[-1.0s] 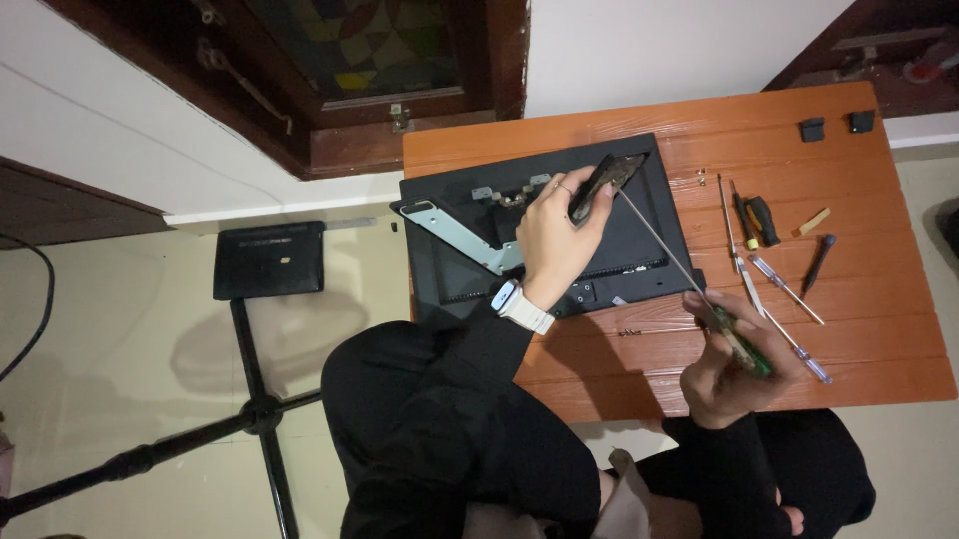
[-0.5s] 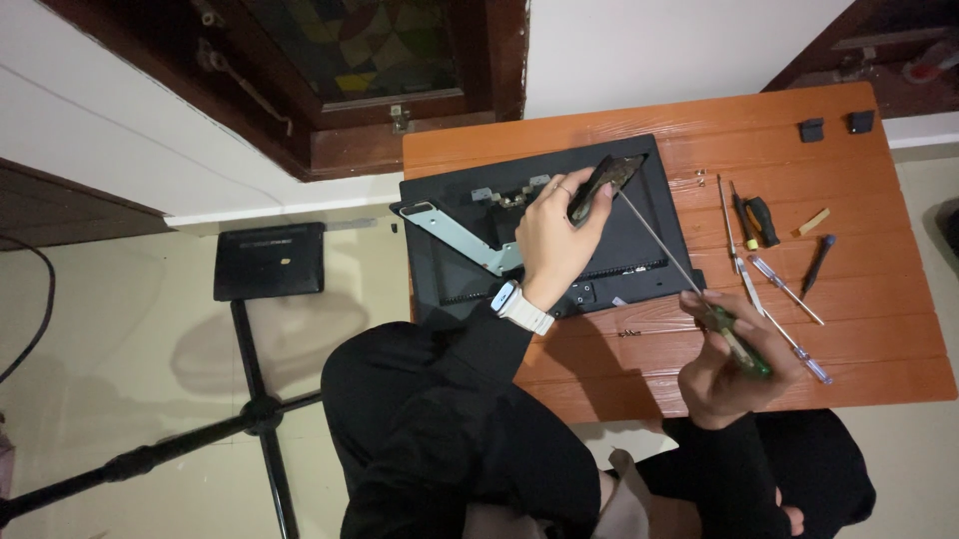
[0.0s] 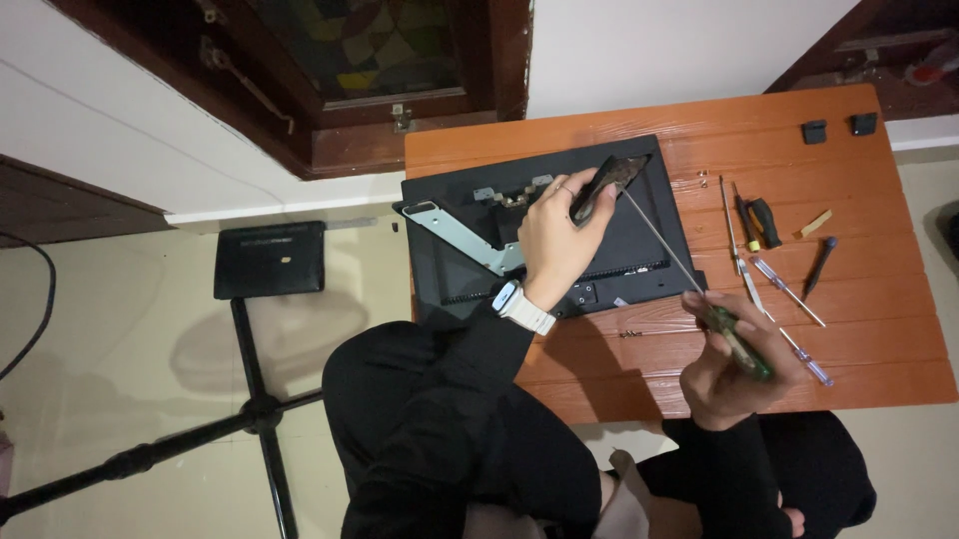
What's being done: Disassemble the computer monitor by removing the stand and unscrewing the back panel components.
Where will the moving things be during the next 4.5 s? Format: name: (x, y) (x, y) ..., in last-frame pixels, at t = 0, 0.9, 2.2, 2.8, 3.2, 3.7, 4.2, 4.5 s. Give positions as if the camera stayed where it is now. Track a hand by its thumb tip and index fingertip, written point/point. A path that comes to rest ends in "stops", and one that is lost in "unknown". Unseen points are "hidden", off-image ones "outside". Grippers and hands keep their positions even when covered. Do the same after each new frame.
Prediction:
left hand: (610, 189)/(601, 175) (607, 188)/(601, 188) (608, 195)/(597, 192) (606, 192)/(594, 195) (606, 191)/(594, 195) (605, 191)/(590, 196) (606, 190)/(594, 169) (604, 192)/(594, 174)
right hand: (718, 331)/(749, 327) (708, 340)/(736, 328) (707, 330)/(748, 325) (710, 332)/(746, 334) (700, 341)/(743, 332) (716, 340)/(731, 335) (735, 347)/(754, 336) (722, 344)/(736, 338)

